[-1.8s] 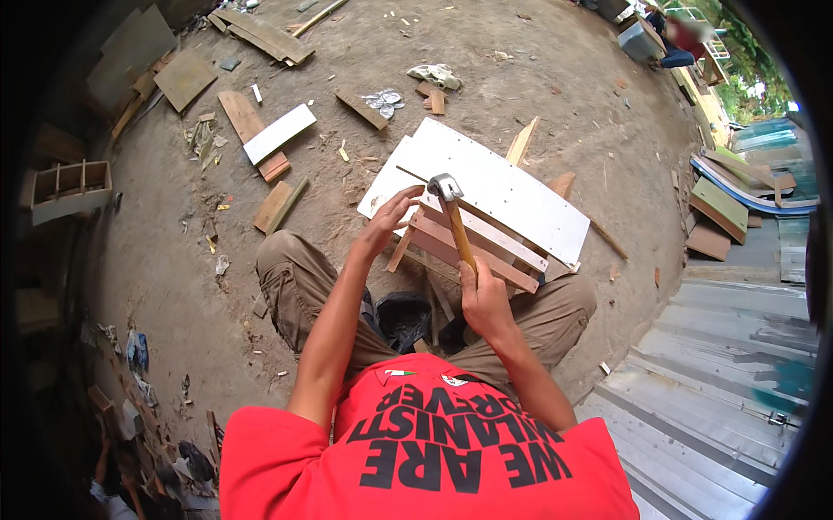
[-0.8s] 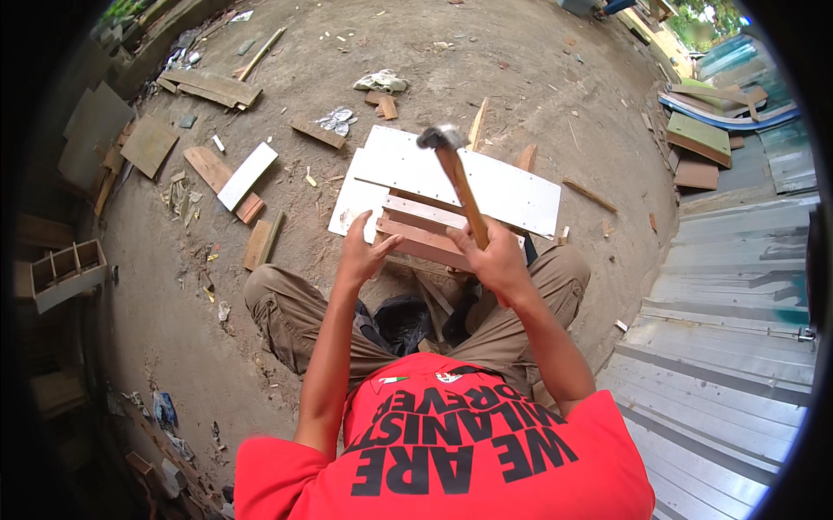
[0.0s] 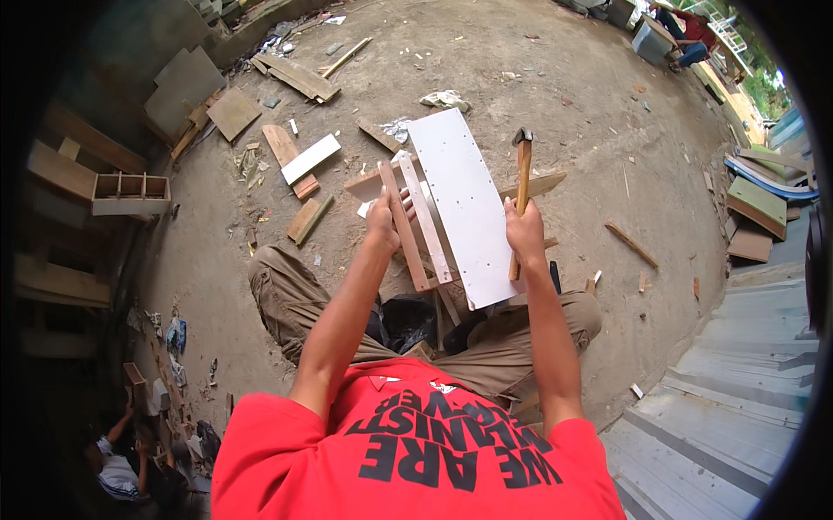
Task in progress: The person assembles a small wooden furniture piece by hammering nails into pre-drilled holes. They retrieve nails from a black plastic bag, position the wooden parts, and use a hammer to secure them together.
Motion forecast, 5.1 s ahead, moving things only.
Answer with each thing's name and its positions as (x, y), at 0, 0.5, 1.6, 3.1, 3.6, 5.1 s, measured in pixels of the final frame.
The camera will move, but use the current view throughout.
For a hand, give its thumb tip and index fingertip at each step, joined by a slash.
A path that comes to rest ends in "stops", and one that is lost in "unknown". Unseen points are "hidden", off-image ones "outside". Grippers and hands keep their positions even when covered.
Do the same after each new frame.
claw hammer with wooden handle: (522, 188) (510, 230) (503, 229) (570, 255) (522, 295) (496, 308)
wooden shelf assembly with white panel and slats: (449, 211) (447, 221) (444, 217) (456, 171) (454, 175) (445, 191)
left hand: (383, 188)/(402, 190) (386, 185)/(421, 189) (386, 172)/(412, 187) (386, 185)/(405, 187) (393, 218)/(403, 217) (377, 145)/(392, 173)
right hand: (506, 200)/(510, 207) (501, 229)/(505, 235) (495, 221)/(499, 233) (559, 249)/(555, 256) (519, 298)/(522, 304) (538, 206)/(530, 210)

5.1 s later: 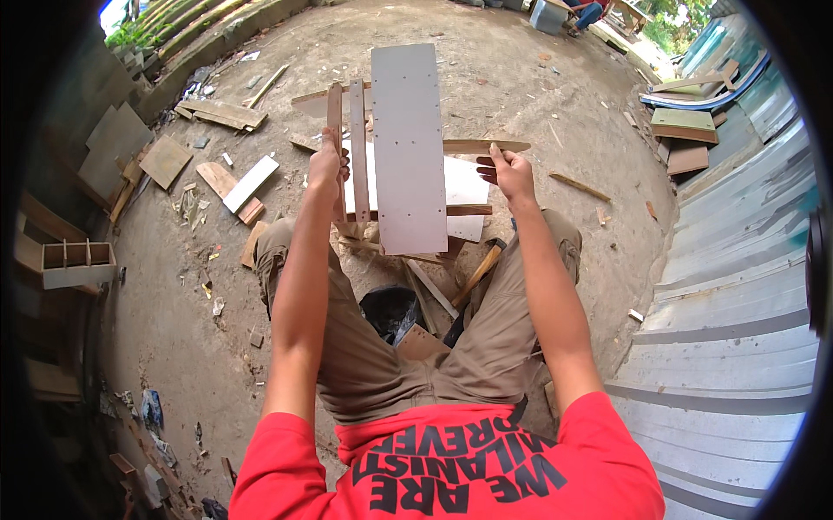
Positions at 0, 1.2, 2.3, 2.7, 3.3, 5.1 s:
wooden shelf assembly with white panel and slats: (401, 153) (408, 158) (407, 178) stops
black plastic bag: (391, 313) (391, 313) (397, 324) (388, 312) (373, 299) (378, 288)
left hand: (327, 126)/(344, 153) (370, 152)/(364, 161) (384, 326)/(367, 324) (360, 299)/(356, 294) (374, 319)/(367, 310) (369, 295)/(363, 290)
right hand: (492, 145)/(483, 155) (436, 159)/(447, 168) (413, 308)/(411, 290) (414, 299)/(408, 295) (396, 316)/(392, 313) (398, 289)/(395, 288)

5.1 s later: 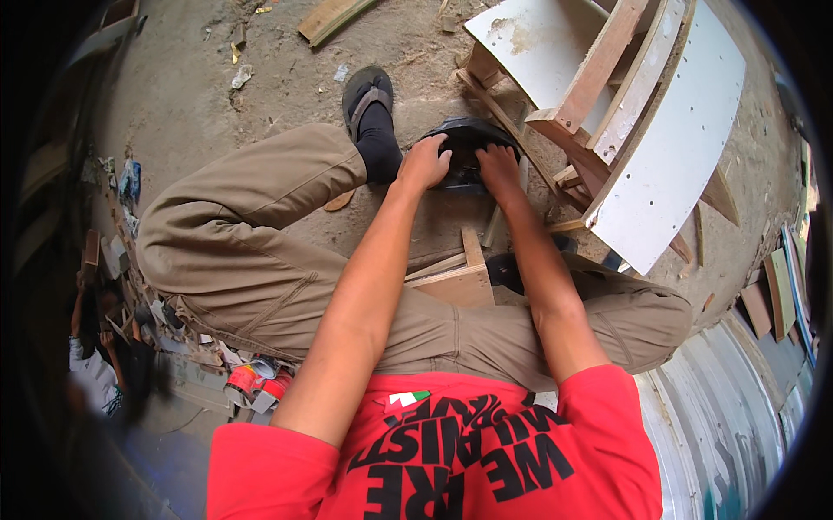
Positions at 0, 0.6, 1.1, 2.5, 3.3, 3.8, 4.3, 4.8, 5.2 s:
wooden shelf assembly with white panel and slats: (644, 130) (644, 130) (644, 130) (644, 130) (671, 114) (774, 149) (702, 118) (687, 98) (715, 132)
left hand: (448, 153)/(443, 137) (470, 152)/(469, 145) (481, 183)/(478, 178) (444, 97)/(447, 103) outside/(590, 7) outside outside outside/(527, 6) outside
right hand: (482, 161)/(480, 156) (477, 148)/(477, 148) (497, 187)/(502, 183) (523, 194)/(528, 198) (694, 145)/(665, 163) (719, 170)/(706, 160) (668, 165)/(675, 156) (701, 171)/(657, 138) (727, 178)/(689, 140)

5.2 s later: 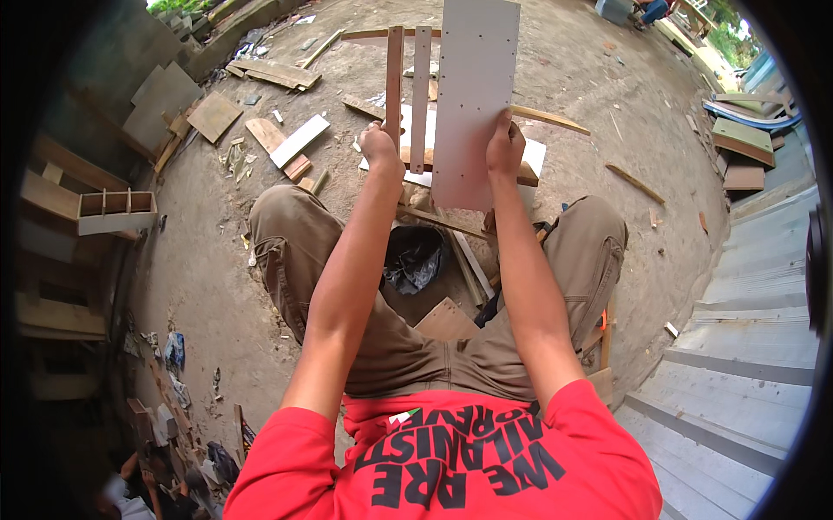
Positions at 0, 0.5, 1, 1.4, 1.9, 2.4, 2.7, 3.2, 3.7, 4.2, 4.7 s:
wooden shelf assembly with white panel and slats: (458, 104) (441, 101) (415, 109) (415, 112) (409, 106) (435, 105) (456, 107) (435, 110) (410, 109) (414, 97) (447, 99)
left hand: (375, 124)/(388, 117) (361, 131)/(374, 122) (334, 137)/(342, 130) (368, 128)/(382, 118) (421, 123)/(433, 123) (362, 110)/(375, 104) (386, 101)/(400, 93) (350, 75)/(361, 72) (341, 60)/(349, 60) (322, 46)/(329, 42) (362, 53)/(375, 48)
right hand: (508, 111)/(487, 124) (505, 103)/(481, 117) (472, 95)/(449, 117) (493, 104)/(490, 120) (479, 85)/(469, 124) (500, 90)/(484, 125) (515, 97)/(500, 130) (471, 107)/(443, 128) (450, 68)/(463, 53) (449, 62)/(464, 70) (483, 52)/(491, 62)

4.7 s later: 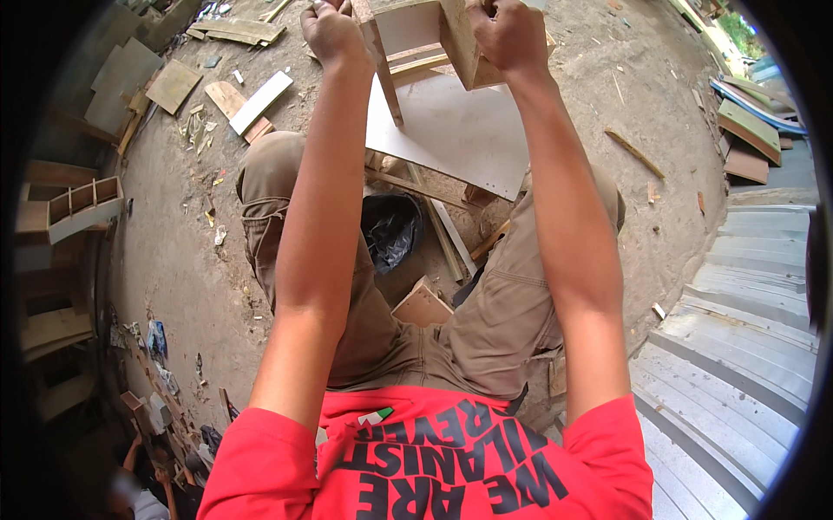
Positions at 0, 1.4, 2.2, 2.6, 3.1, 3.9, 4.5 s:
wooden shelf assembly with white panel and slats: (423, 49) (512, 96) (500, 111) (515, 111) (522, 105) (531, 78) (533, 73)
left hand: (311, 2)/outside outside outside outside outside outside outside
right hand: outside/(480, 8) (560, 54)/(567, 70) (519, 95)/(560, 93) (562, 62)/(576, 61) (552, 37)/(571, 53) (658, 62)/(665, 68) (588, 103)/(607, 99)

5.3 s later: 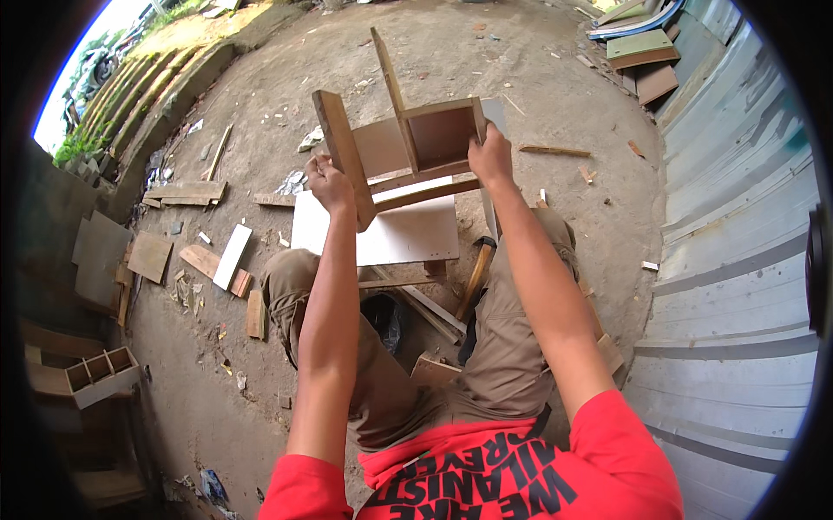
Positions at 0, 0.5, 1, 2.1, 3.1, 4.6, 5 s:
wooden shelf assembly with white panel and slats: (406, 149) (353, 140) (329, 122) (381, 130) (366, 133) (365, 152) (364, 154)
left hand: (317, 157)/(327, 159) (251, 183)/(263, 179) (215, 171)/(225, 163) (300, 171)/(312, 168) (331, 191)/(337, 189) (289, 134)/(300, 134) (286, 135)/(298, 134)
right hand: (472, 136)/(476, 127) (429, 128)/(433, 99) (425, 77)/(440, 75) (461, 106)/(463, 103) (385, 94)/(356, 77) (451, 89)/(449, 97) (444, 92)/(450, 106)

